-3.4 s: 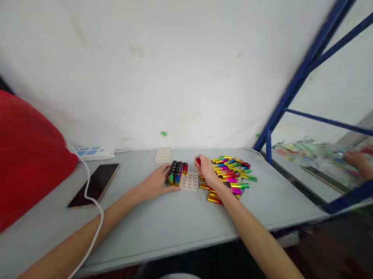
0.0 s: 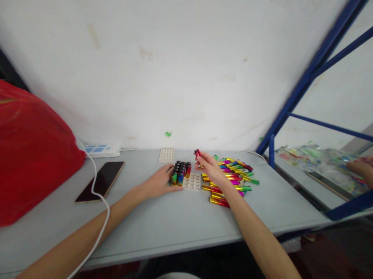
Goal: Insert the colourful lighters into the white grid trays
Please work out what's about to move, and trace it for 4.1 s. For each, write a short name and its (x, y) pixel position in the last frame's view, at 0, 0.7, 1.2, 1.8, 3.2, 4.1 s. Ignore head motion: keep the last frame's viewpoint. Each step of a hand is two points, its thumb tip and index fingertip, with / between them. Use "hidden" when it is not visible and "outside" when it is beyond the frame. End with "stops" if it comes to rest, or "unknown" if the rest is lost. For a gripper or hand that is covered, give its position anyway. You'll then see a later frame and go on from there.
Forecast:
red and gold lighter: (198, 157) (201, 165) (199, 161) (191, 171) (188, 174) (188, 175)
right hand: (193, 156)/(195, 156) (190, 161)/(200, 171) (190, 157)/(196, 167) (184, 169)/(185, 167) (185, 169)/(184, 169) (214, 160)/(213, 155)

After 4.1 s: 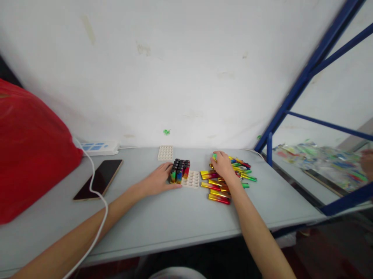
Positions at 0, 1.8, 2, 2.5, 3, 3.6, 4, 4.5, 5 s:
green and gold lighter: (214, 157) (204, 158) (203, 161) (203, 160) (199, 158) (186, 172) stops
right hand: (212, 157)/(211, 153) (196, 152)/(202, 164) (195, 156)/(200, 167) (193, 157)/(202, 167) (191, 154)/(193, 162) (178, 170)/(183, 171) stops

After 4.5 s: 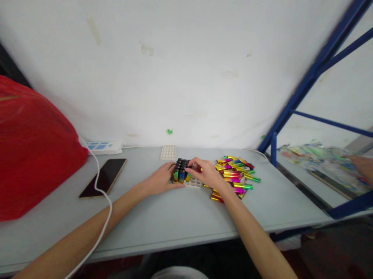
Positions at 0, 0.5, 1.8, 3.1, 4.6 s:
blue and gold lighter: hidden hidden (204, 157) (204, 161) (188, 175)
right hand: (182, 170)/(186, 169) (182, 171)/(185, 171) (203, 158)/(202, 155) (192, 156)/(200, 166) (183, 174)/(185, 170)

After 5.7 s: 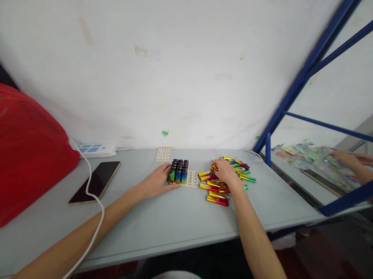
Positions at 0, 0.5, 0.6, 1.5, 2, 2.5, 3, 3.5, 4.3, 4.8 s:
magenta and gold lighter: (213, 167) (206, 158) (202, 159) (194, 156) (200, 161) (202, 163) (200, 162) (194, 164) (192, 166) (189, 166)
right hand: (218, 170)/(211, 167) (200, 155)/(205, 159) (198, 154)/(204, 161) (191, 160)/(193, 153) (192, 154)/(196, 158) (198, 148)/(202, 167) (197, 148)/(197, 165) (189, 159)/(192, 160) (188, 167)/(189, 163) (187, 171)/(185, 164)

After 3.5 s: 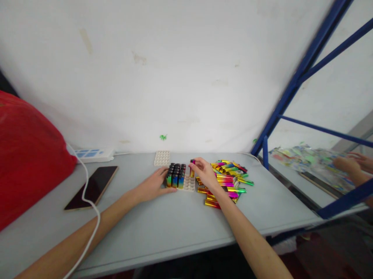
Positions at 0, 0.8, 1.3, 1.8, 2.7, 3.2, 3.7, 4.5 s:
magenta and gold lighter: hidden hidden hidden hidden (205, 159) (206, 163) (199, 167) (189, 172)
right hand: (187, 163)/(190, 164) (186, 170)/(187, 167) (186, 175)/(183, 167) (213, 166)/(210, 165) (202, 149)/(201, 157) (195, 156)/(203, 170) unknown

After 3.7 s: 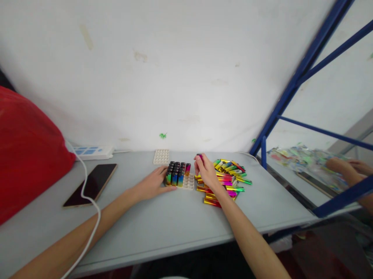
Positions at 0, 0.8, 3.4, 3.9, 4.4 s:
magenta and gold lighter: (198, 166) (188, 171) stops
gold lighter: hidden hidden (200, 163) (194, 167) (188, 175)

